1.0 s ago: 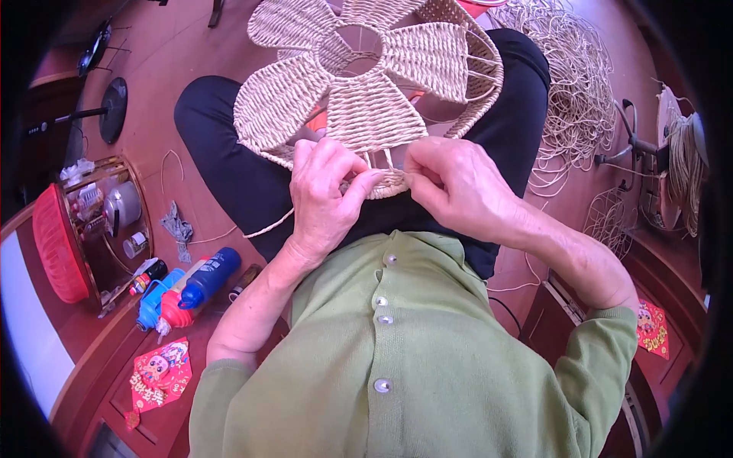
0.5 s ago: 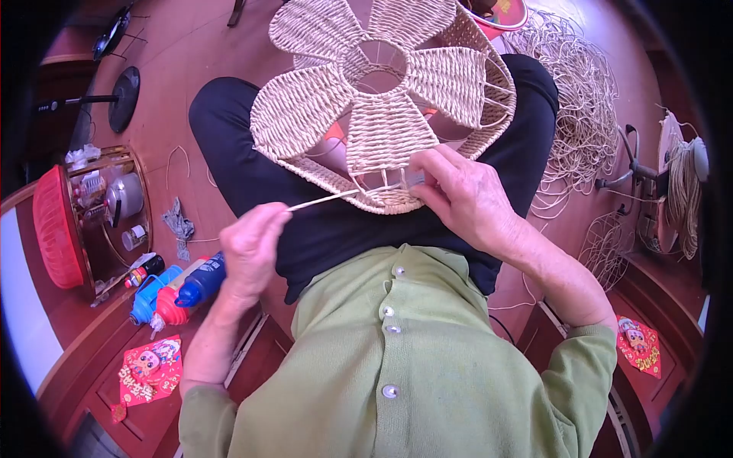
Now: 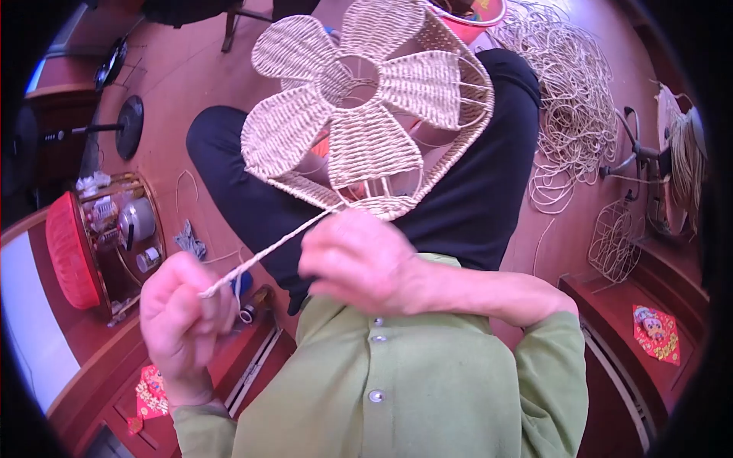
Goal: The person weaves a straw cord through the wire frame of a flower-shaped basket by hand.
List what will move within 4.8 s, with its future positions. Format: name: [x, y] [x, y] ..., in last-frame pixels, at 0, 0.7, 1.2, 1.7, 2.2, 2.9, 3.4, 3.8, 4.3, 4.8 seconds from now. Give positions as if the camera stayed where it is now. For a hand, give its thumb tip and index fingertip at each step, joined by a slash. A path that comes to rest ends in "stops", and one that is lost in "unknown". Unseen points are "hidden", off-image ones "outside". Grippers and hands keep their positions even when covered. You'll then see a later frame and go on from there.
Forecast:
flower-shaped woven basket: [364, 105] [364, 105] [365, 110] [362, 113] [362, 113] [374, 109] [387, 108] [418, 100] [403, 103] [385, 109]
straw weaving cord: [246, 264] [188, 228] [271, 248] [235, 219] [270, 233] [268, 229] [296, 274] [300, 214] [290, 216] [282, 218]
left hand: [180, 282]/[199, 293] [116, 216]/[118, 224] [266, 221]/[260, 205] [239, 277]/[242, 216] [335, 246]/[347, 207] [359, 191]/[358, 181] [363, 196]/[380, 187] [398, 241]/[406, 205] [396, 182]/[404, 160] [404, 188]/[412, 173]
right hand: [324, 289]/[307, 260] [563, 209]/[569, 216] [417, 200]/[425, 191] [326, 334]/[304, 291] [363, 254]/[357, 241] [392, 159]/[399, 204] [397, 176]/[393, 202] [429, 261]/[430, 246] [451, 205]/[452, 190] [438, 222]/[421, 200]

